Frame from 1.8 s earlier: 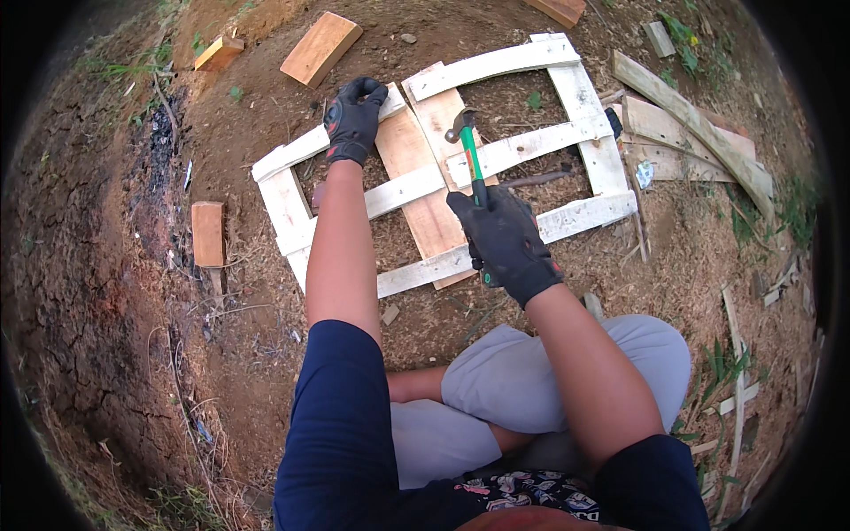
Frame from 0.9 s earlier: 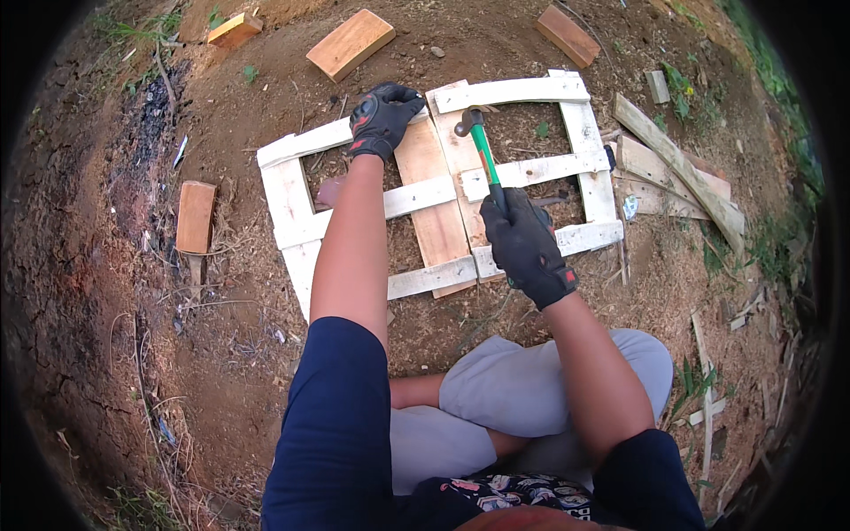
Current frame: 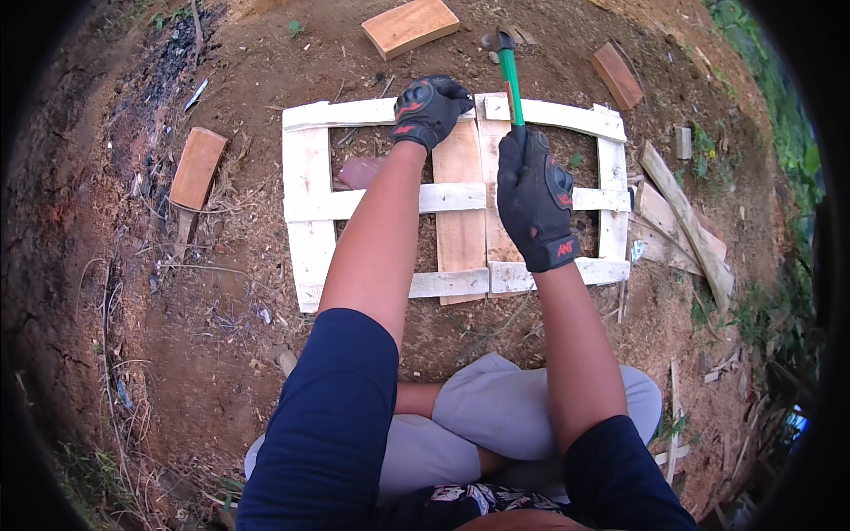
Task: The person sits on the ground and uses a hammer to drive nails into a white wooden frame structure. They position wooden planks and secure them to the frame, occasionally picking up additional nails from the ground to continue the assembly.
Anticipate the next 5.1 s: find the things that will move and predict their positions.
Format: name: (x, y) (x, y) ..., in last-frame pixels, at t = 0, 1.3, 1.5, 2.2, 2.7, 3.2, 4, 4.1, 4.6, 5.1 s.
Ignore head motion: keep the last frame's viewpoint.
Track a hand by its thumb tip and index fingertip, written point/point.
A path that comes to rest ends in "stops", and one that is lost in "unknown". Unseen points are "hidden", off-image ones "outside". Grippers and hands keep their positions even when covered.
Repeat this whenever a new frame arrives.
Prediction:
green-handled claw hammer: (514, 106) (504, 136) (531, 104) (512, 121) (526, 93) (531, 96) (542, 87) (549, 101) (524, 121) (494, 143)
left hand: (468, 103)/(463, 97) (451, 100)/(455, 90) (432, 86)/(443, 75) (433, 90)/(428, 73) stops
right hand: (508, 146)/(510, 150) (502, 160)/(507, 165) (517, 138)/(521, 140) (505, 155)/(513, 157) (507, 133)/(513, 126) (506, 135)/(512, 134) (516, 125)/(523, 122) (512, 137)/(520, 133) (508, 151)/(512, 153) (498, 162)/(504, 167)

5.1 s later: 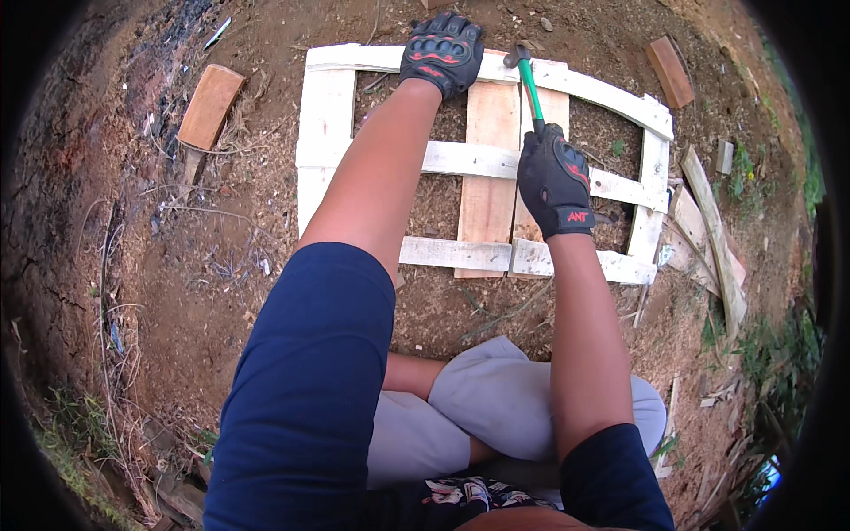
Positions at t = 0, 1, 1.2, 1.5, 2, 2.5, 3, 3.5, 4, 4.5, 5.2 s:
green-handled claw hammer: (535, 109) (548, 111) (605, 82) (592, 82) (599, 87) (547, 102) (599, 70) (555, 97) (597, 75) (718, 88) (725, 213)
white slatted wooden frame: (406, 157) (406, 157) (406, 157) (406, 157) (406, 157) (406, 157) (406, 157) (406, 157) (429, 155) (460, 206) (398, 349)
left hand: (478, 44)/(475, 27) (479, 42)/(474, 26) (480, 44)/(476, 28) (479, 45)/(476, 29) (482, 44)/(479, 27) (461, 39)/(467, 19) (466, 37)/(466, 22) (466, 39)/(472, 19) (441, 79)/(440, 40) (448, 73)/(454, 25) (411, 419)/(432, 391)
right hand: (538, 130)/(543, 136) (547, 120)/(542, 138) (582, 98)/(567, 116) (579, 98)/(567, 114) (569, 112)/(569, 121) (539, 129)/(545, 135) (568, 98)/(567, 105) (539, 125)/(544, 131) (582, 94)/(576, 107) (696, 92)/(672, 109) (713, 208)/(698, 215)

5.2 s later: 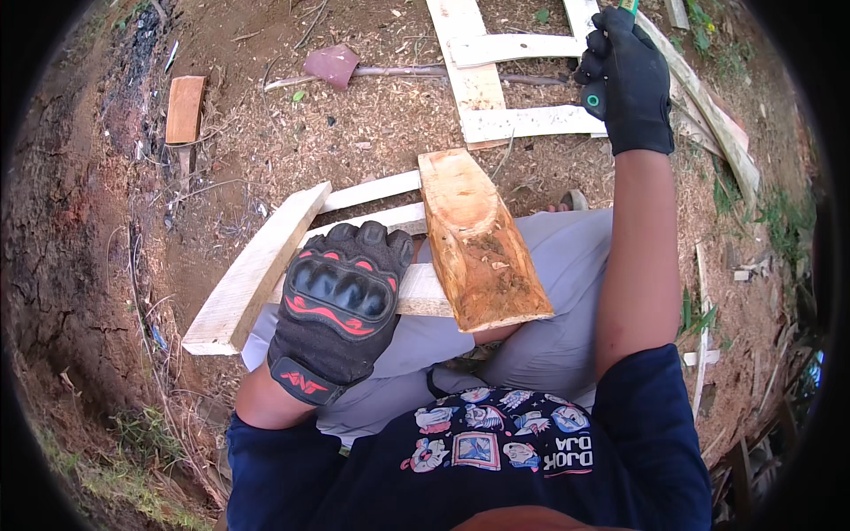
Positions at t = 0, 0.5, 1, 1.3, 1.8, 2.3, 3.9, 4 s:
green-handled claw hammer: (627, 11) (558, 91) (545, 101) (503, 90) (543, 73) (551, 59) (592, 12) (604, 8)
white slatted wooden frame: (369, 228) hidden hidden hidden hidden hidden (339, 136) (346, 116)
right hand: (612, 10)/(600, 22) outside/(552, 13) outside/(526, 18) (524, 103)/(489, 109) (555, 117)/(525, 124) (528, 79)/(521, 89) (563, 16)/(560, 37) (579, 20)/(571, 35)

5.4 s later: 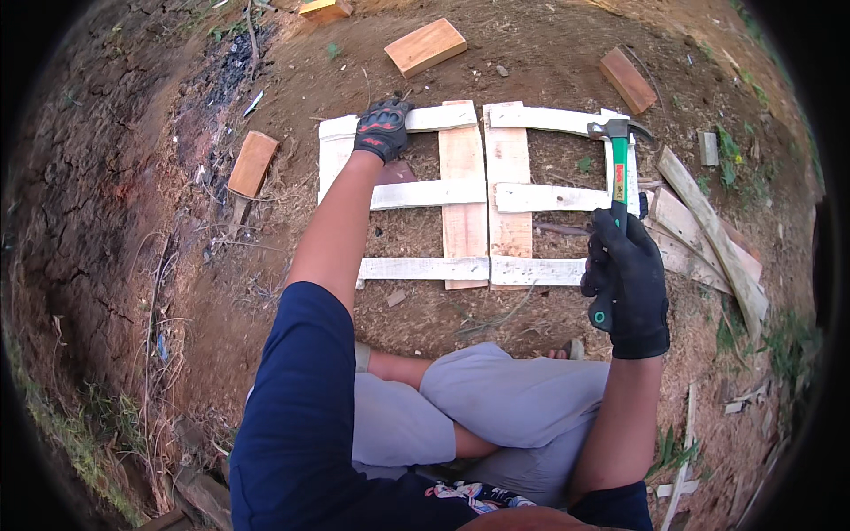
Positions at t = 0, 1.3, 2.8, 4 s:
green-handled claw hammer: (619, 196) (530, 183) (479, 191) (478, 214)
small metal nail: hidden hidden (361, 248) (463, 249)
left hand: (397, 124)/(408, 106) (270, 284)/(266, 275) (352, 271)/(348, 261) (453, 256)/(454, 243)
right hand: (601, 216)/(597, 220) (523, 205)/(534, 220) (451, 233)/(472, 234) (477, 245)/(469, 234)

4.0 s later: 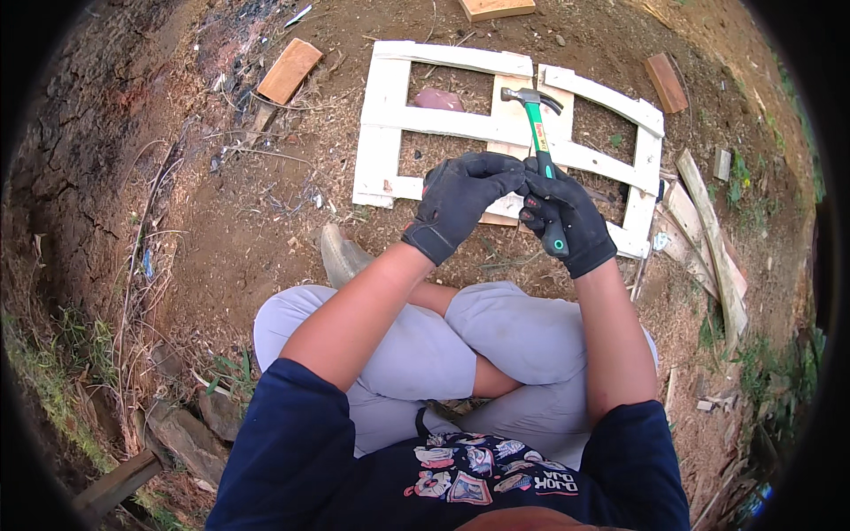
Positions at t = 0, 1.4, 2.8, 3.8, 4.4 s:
green-handled claw hammer: (542, 149) (546, 157) (399, 40) (402, 43) (405, 50)
small metal nail: (523, 177) (383, 50) hidden hidden hidden
left hand: (517, 178)/(514, 170) (376, 45)/(373, 45) (394, 44)/(390, 42) (401, 45)/(394, 43) (384, 43)/(380, 37)
right hand: (539, 174)/(526, 166) (537, 174)/(538, 188) (400, 64)/(417, 67) (403, 68)/(417, 68) (411, 81)/(421, 77)

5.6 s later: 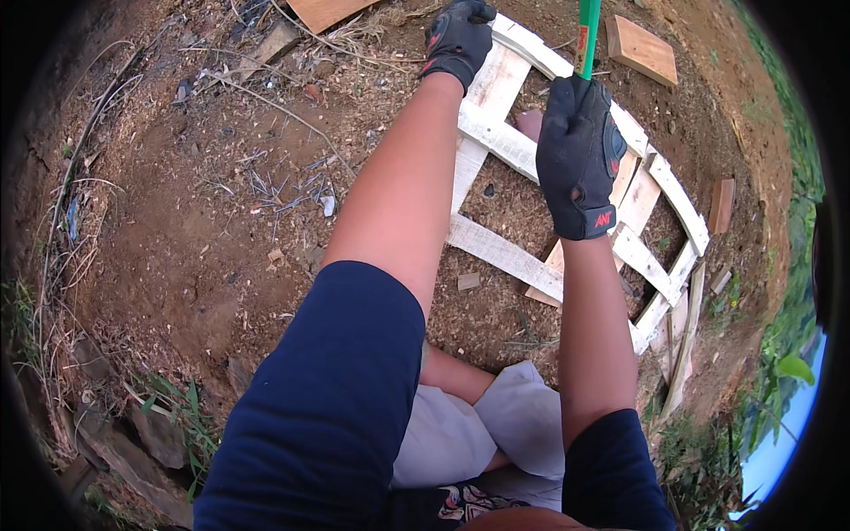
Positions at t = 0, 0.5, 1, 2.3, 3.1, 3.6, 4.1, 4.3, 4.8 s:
green-handled claw hammer: (584, 58) (554, 78) (560, 85) (542, 73) (552, 60) (618, 50) (555, 69) (627, 43) (571, 64)
right hand: (552, 88)/(559, 95) (538, 106)/(541, 112) (543, 112)/(547, 120) (539, 95)/(548, 98) (542, 92)/(550, 97) (556, 95)/(578, 84) (540, 105)/(556, 101) (577, 77)/(590, 79) (573, 68)/(574, 90)

